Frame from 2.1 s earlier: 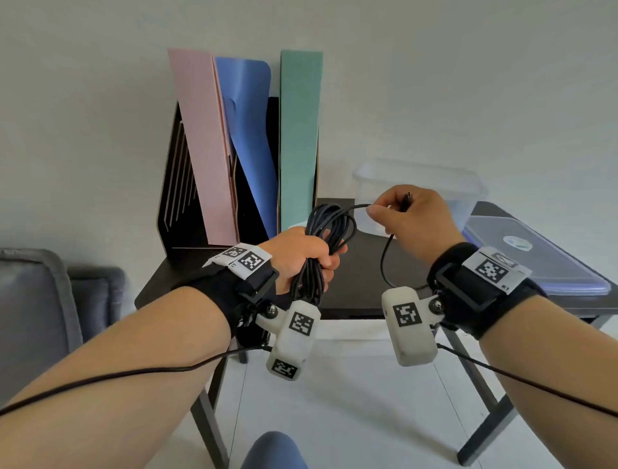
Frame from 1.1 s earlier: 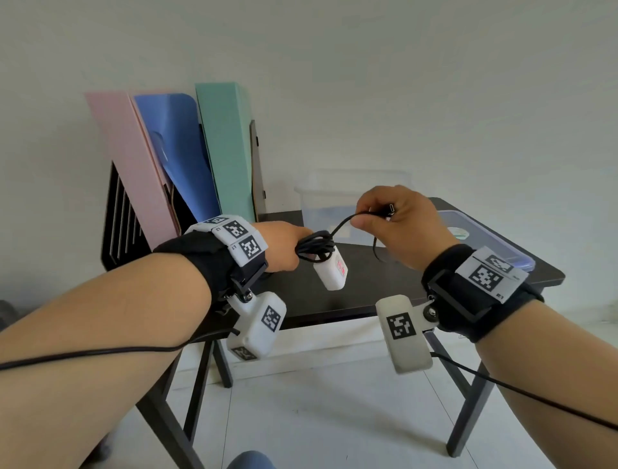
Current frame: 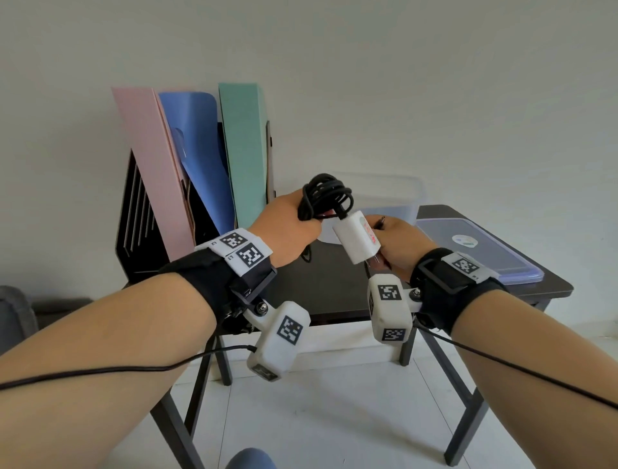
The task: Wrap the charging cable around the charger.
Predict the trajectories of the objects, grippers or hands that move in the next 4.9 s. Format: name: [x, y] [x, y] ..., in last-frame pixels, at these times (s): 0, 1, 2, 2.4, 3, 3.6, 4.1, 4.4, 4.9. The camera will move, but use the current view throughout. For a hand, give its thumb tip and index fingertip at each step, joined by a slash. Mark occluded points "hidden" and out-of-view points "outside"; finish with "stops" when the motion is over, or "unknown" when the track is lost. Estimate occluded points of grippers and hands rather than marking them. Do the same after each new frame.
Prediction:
white charger with black cable: [334, 210] [321, 240] [340, 244] [323, 202] [279, 230] [339, 253] [319, 187] [296, 207] [297, 231]
left hand: [316, 219]/[319, 223] [298, 240]/[300, 229] [320, 242]/[337, 190] [321, 213]/[320, 205] [259, 235]/[258, 243] [318, 239]/[325, 228] [317, 194]/[308, 163] [289, 222]/[270, 194] [275, 240]/[288, 214]
right hand: [358, 234]/[350, 242] [329, 214]/[330, 218] [325, 218]/[344, 235] [354, 239]/[357, 242] [298, 247]/[329, 250] [338, 205]/[359, 216] [353, 235]/[341, 245] [325, 265]/[318, 275] [318, 246]/[317, 264]

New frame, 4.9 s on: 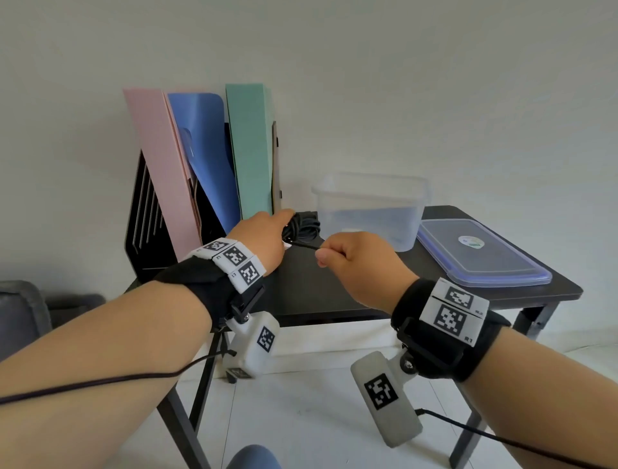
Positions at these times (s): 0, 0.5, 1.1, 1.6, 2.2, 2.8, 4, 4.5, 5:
white charger with black cable: [300, 229] [334, 264] [317, 205] [306, 211] [311, 242] [314, 245] [316, 254] [313, 263] [313, 270]
left hand: [279, 238]/[292, 212] [310, 249]/[344, 185] [319, 212]/[310, 200] [302, 223]/[287, 224] [314, 248]/[310, 241] [324, 266]/[319, 244] [315, 261]/[313, 241] [314, 273]/[313, 250] [308, 270]/[316, 260]
right hand: [320, 244]/[320, 262] [340, 213]/[355, 217] [332, 253]/[322, 260] [326, 232]/[321, 244] [311, 250]/[306, 242] [316, 243]/[316, 247] [321, 252]/[318, 263] [318, 269]/[315, 278] [320, 277]/[317, 284]

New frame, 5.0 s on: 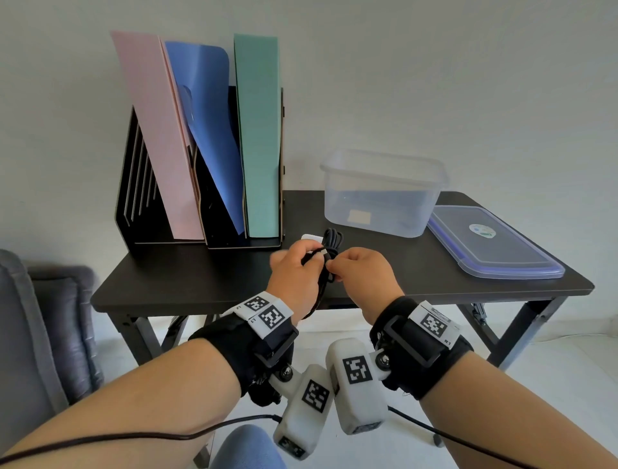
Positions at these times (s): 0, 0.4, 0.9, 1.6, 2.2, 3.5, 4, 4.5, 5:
white charger with black cable: [323, 253] [316, 272] [310, 277] [305, 277] [304, 274] stops
left hand: [319, 254]/[328, 244] [311, 265]/[317, 261] [309, 269]/[315, 269] [311, 267]/[308, 265] [305, 266]/[306, 261] [304, 263]/[306, 261] [307, 266]/[307, 263] [309, 267]/[307, 262] [304, 259]/[304, 256]
right hand: [331, 262]/[327, 269] [328, 275]/[327, 280] [322, 278]/[323, 284] [314, 275]/[317, 284] [308, 269]/[311, 282] [300, 273]/[315, 268] [306, 271]/[319, 265] [304, 269]/[319, 266] [311, 276]/[314, 264]

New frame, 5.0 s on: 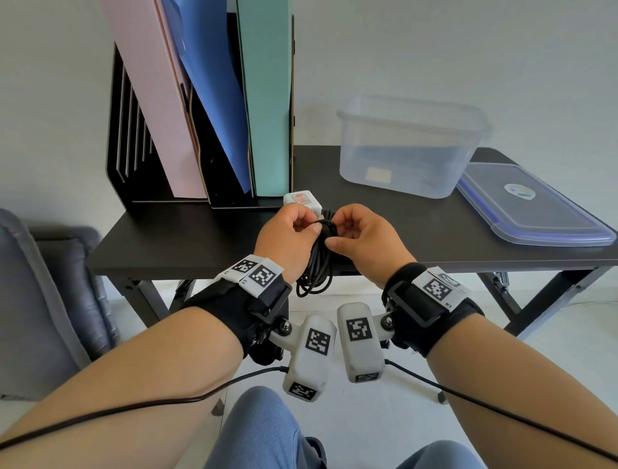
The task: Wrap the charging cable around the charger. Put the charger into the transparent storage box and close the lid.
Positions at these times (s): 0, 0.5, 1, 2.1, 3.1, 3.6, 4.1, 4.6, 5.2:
white charger with black cable: [318, 235] [314, 233] [314, 233] [361, 181] [457, 47] [439, 58] [429, 122] [410, 203] [410, 203]
transparent storage box: [410, 146] [410, 146] [410, 146] [410, 146] [410, 146] [410, 146] [410, 146] [420, 138] [419, 146]
clear lid with blue rim: [532, 203] [532, 203] [532, 203] [532, 203] [532, 203] [532, 203] [532, 203] [532, 203] [557, 188]
left hand: [318, 221]/[318, 217] [318, 226]/[318, 222] [296, 235]/[310, 216] [312, 170]/[314, 193] [375, 81]/[360, 76] [374, 91]/[355, 71] [379, 114]/[382, 119] [385, 129]/[397, 126] [391, 134]/[402, 132]
right hand: [326, 239]/[331, 227] [326, 223]/[335, 225] [314, 218]/[334, 212] [366, 193]/[361, 155] [456, 68]/[454, 55] [447, 76]/[435, 68] [440, 143]/[424, 137] [463, 102]/[448, 100] [475, 214]/[500, 209]

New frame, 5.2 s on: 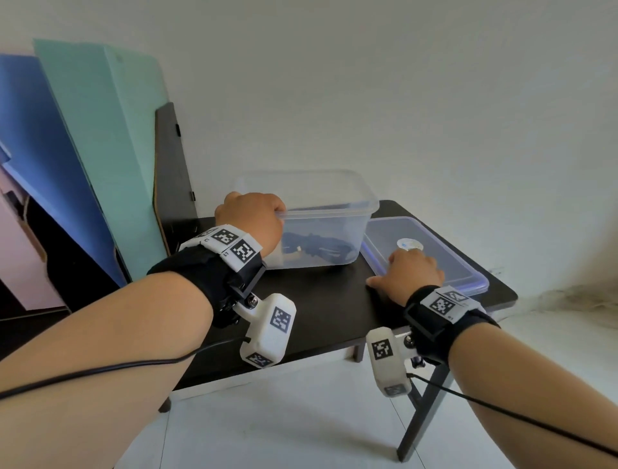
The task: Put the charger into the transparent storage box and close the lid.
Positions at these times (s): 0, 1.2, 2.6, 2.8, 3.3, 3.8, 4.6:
transparent storage box: [305, 219] [301, 246] [295, 259] stops
clear lid with blue rim: [421, 254] [458, 276] [307, 194] [295, 200] [279, 221] [280, 228] [280, 193]
left hand: [270, 214]/[283, 209] [255, 236]/[272, 234] [243, 250]/[220, 157] [244, 248]/[219, 159] [249, 246]/[232, 204] [250, 245]/[235, 208] [265, 229]/[250, 197]
right hand: [369, 277]/[393, 266] [443, 277]/[431, 257] [415, 202]/[403, 182] [397, 204]/[388, 176] [393, 248]/[377, 206] [358, 255]/[371, 217] [349, 235]/[358, 185]

